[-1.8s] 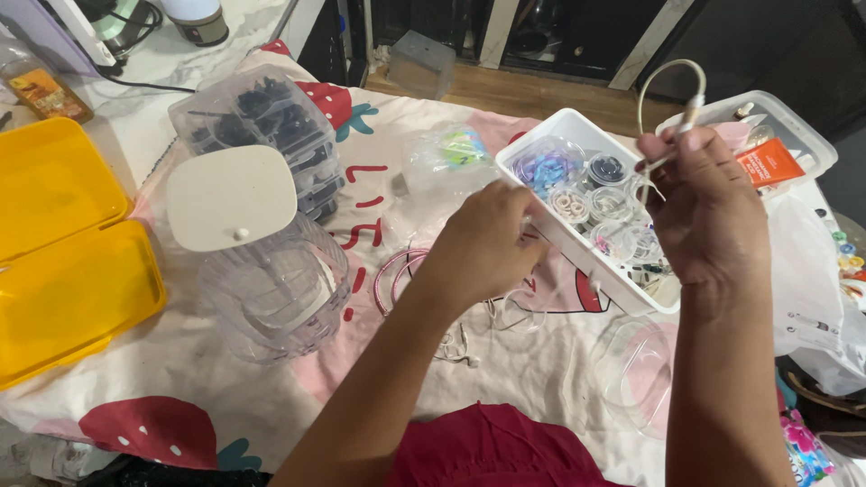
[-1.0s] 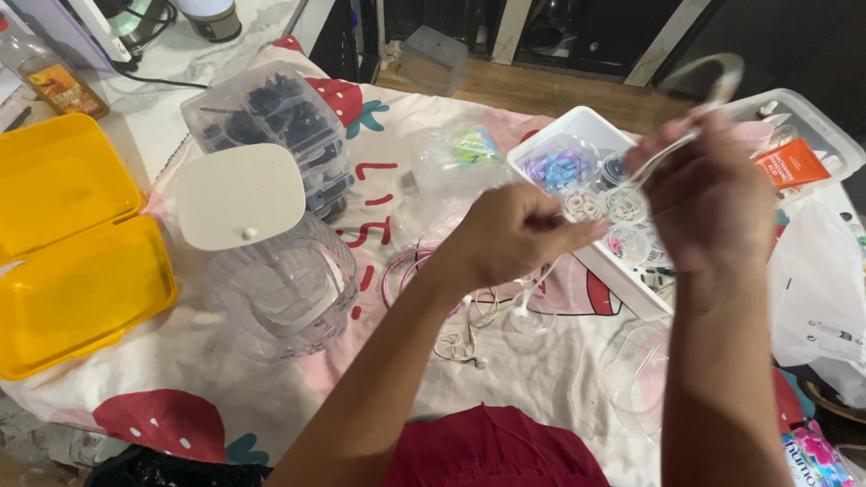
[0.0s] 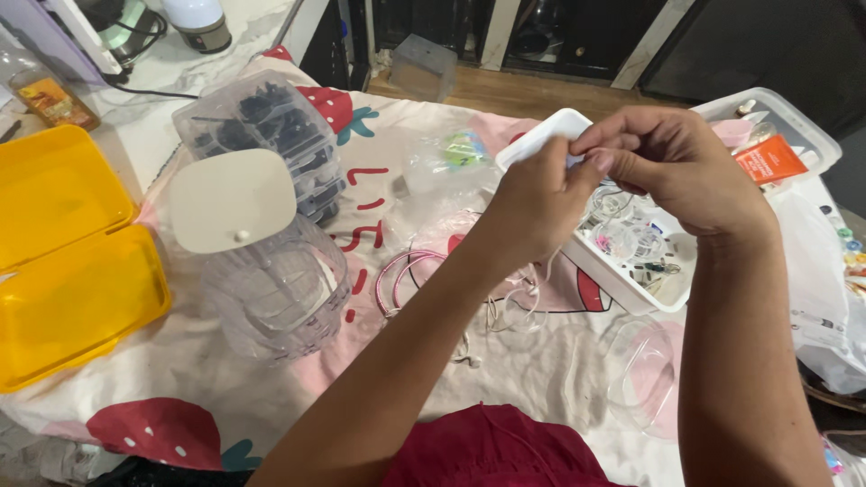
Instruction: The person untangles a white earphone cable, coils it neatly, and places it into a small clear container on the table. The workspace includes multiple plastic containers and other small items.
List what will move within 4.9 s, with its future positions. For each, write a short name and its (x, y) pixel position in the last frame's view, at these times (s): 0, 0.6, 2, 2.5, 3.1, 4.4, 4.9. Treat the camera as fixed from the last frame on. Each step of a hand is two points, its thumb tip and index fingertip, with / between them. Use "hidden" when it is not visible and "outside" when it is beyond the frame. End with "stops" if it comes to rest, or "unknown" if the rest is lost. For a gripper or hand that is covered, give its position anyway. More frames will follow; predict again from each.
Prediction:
white earphone cable: (579, 165) (592, 152) (572, 212) (621, 181) (604, 217) (609, 222) (568, 211)
left hand: (609, 153)/(591, 159) (480, 118)/(492, 145) (541, 176)/(566, 148) (618, 189)/(641, 185) (595, 212)/(598, 203) (591, 237)/(601, 233) (579, 162)/(600, 168)
right hand: (600, 159)/(585, 151) (742, 178)/(720, 196) (604, 234)/(586, 230) (624, 183)/(610, 196) (622, 229)/(604, 232) (628, 230)/(627, 205) (629, 188)/(590, 173)

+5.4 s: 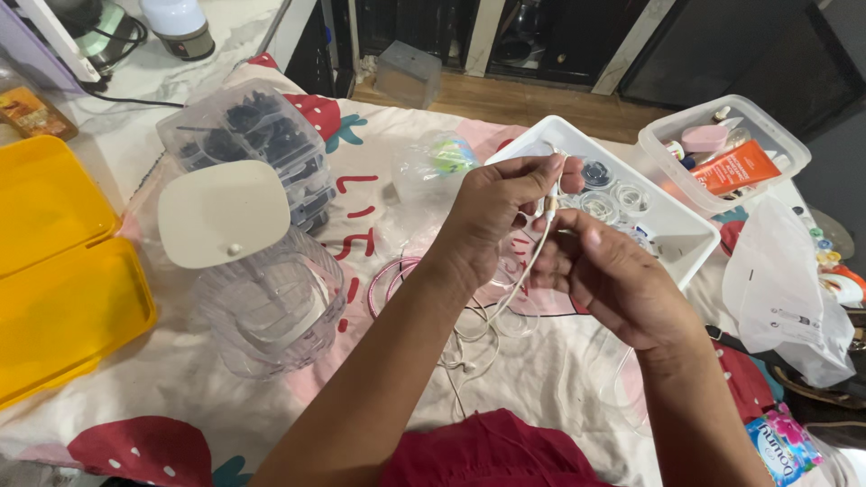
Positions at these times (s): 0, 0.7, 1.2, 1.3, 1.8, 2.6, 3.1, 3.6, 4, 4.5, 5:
white earphone cable: (549, 214) (556, 225) (576, 197) (582, 193) (582, 199) (589, 198) (569, 215) (568, 216) (580, 201) (596, 251) (569, 219)
left hand: (556, 162)/(576, 169) (584, 191)/(586, 218) (572, 186)/(573, 197) (576, 179)/(581, 193) (586, 150)/(614, 174) (583, 193)/(596, 198) (595, 176)/(596, 181) (571, 210)/(577, 218) (580, 169)/(599, 180) (610, 241)/(606, 253) (571, 220)/(553, 232)
right hand: (595, 234)/(545, 226) (560, 236)/(561, 248) (610, 201)/(595, 214) (625, 191)/(606, 206) (578, 261)/(552, 254) (638, 162)/(619, 188) (551, 259)/(539, 267) (608, 177)/(602, 196) (597, 236)/(577, 245) (613, 200)/(604, 202) (638, 215)/(619, 224)

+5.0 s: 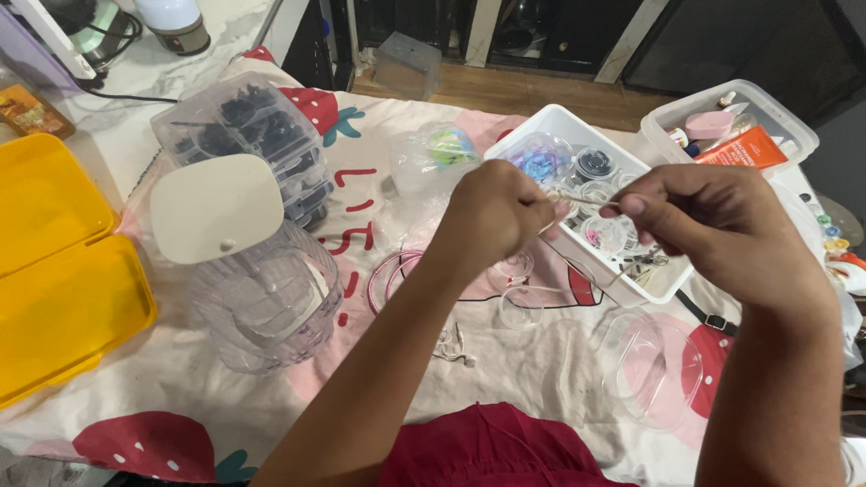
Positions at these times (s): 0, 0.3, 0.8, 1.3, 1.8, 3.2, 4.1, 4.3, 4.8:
white earphone cable: (566, 208) (586, 192) (574, 251) (593, 215) (564, 189) (592, 235) (584, 232) (553, 200) (584, 198)
left hand: (568, 209)/(550, 222) (585, 157)/(603, 173) (589, 246)/(589, 248) (602, 211)/(598, 224) (544, 160)/(573, 163) (598, 217)/(600, 233) (587, 230)/(587, 242) (546, 171)/(548, 199) (576, 181)/(598, 185)
right hand: (635, 203)/(616, 213) (591, 245)/(573, 253) (603, 192)/(599, 199) (632, 161)/(634, 167) (590, 224)/(582, 218) (587, 232)/(583, 246) (594, 180)/(595, 194) (598, 200)/(582, 206) (606, 228)/(596, 241)

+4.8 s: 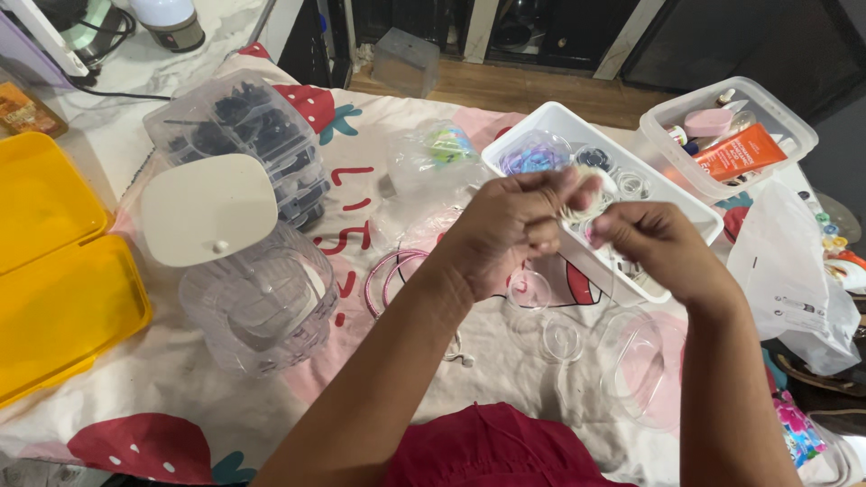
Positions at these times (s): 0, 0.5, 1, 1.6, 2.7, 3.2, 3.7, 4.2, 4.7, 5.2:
white earphone cable: (576, 198) (572, 223) (557, 199) (587, 262) (602, 199) (621, 217) (632, 182) (610, 169) (604, 204) (609, 196)
left hand: (567, 181)/(590, 185) (572, 215)/(583, 223) (549, 164)/(569, 182) (596, 252)/(597, 266) (599, 177)/(606, 209) (627, 213)/(612, 238) (625, 165)/(613, 183) (609, 170)/(607, 165) (618, 213)/(600, 180) (607, 190)/(586, 193)
right hand: (599, 227)/(590, 240) (656, 171)/(627, 195) (576, 261)/(566, 276) (616, 189)/(604, 193) (641, 211)/(640, 212) (625, 237)/(644, 221) (624, 202)/(655, 198) (611, 183)/(645, 187) (616, 218)/(638, 210) (638, 196)/(669, 182)

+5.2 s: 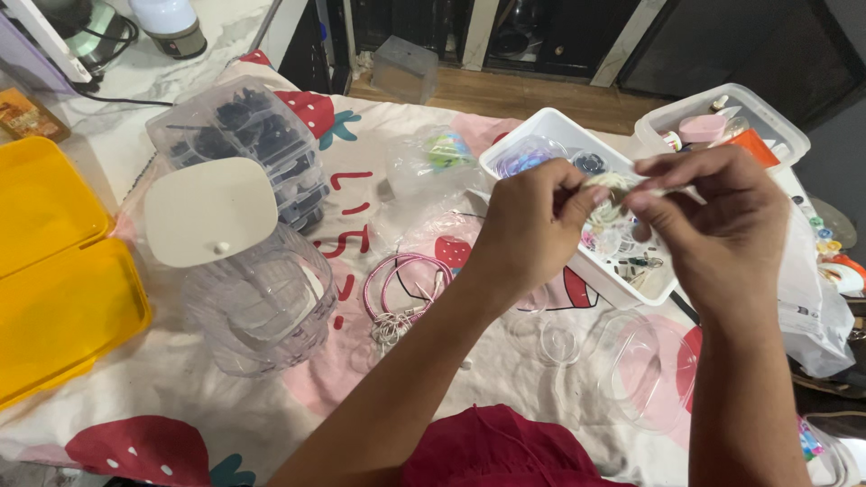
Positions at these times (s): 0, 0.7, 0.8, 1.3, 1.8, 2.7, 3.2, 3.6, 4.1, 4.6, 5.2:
white earphone cable: (608, 198) (596, 176) (599, 175) (598, 176) (620, 176) (623, 183) (642, 202) (638, 208) (612, 193) (600, 219) (610, 195)
left hand: (606, 192)/(585, 195) (603, 168)/(582, 185) (605, 167)/(583, 185) (594, 164)/(577, 180) (620, 174)/(607, 182) (626, 182)/(615, 189) (642, 212)/(634, 210) (632, 203)/(628, 202) (611, 186)/(611, 192) (601, 219)/(588, 216) (597, 188)/(600, 192)
right hand: (636, 198)/(667, 184) (613, 203)/(644, 193) (625, 195)/(653, 191) (620, 235)/(613, 213) (609, 224)/(627, 216) (632, 215)/(645, 207) (653, 210)/(633, 199) (655, 213)/(639, 189) (655, 198)/(647, 189) (639, 219)/(655, 204) (653, 208)/(658, 199)

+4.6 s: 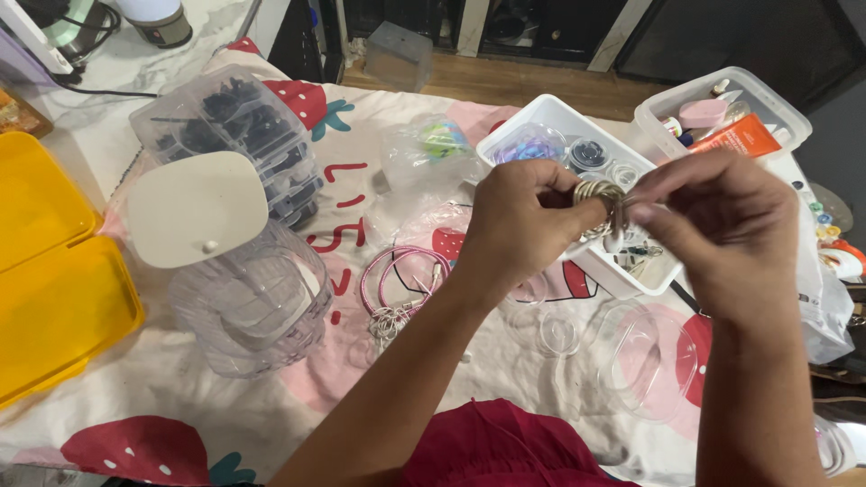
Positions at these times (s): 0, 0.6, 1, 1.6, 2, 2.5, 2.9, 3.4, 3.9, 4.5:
white earphone cable: (599, 208) (610, 183) (617, 195) (602, 211) (591, 200) (588, 206) (576, 201) (576, 209) (590, 212) (569, 240)
left hand: (601, 209)/(587, 205) (597, 177)/(600, 181) (615, 196)/(611, 196) (610, 207)/(602, 208) (601, 204)/(583, 206) (584, 198)/(585, 204) (586, 195)/(575, 204) (572, 193)/(575, 196) (588, 216)/(568, 206) (567, 231)/(552, 227)
right hand: (640, 209)/(657, 192) (655, 197)/(660, 187) (650, 197)/(655, 186) (624, 225)/(633, 205) (607, 210)/(620, 198) (606, 210)/(617, 196) (590, 213)/(595, 192) (603, 226)/(596, 206) (596, 232)/(591, 185) (584, 239)/(573, 220)

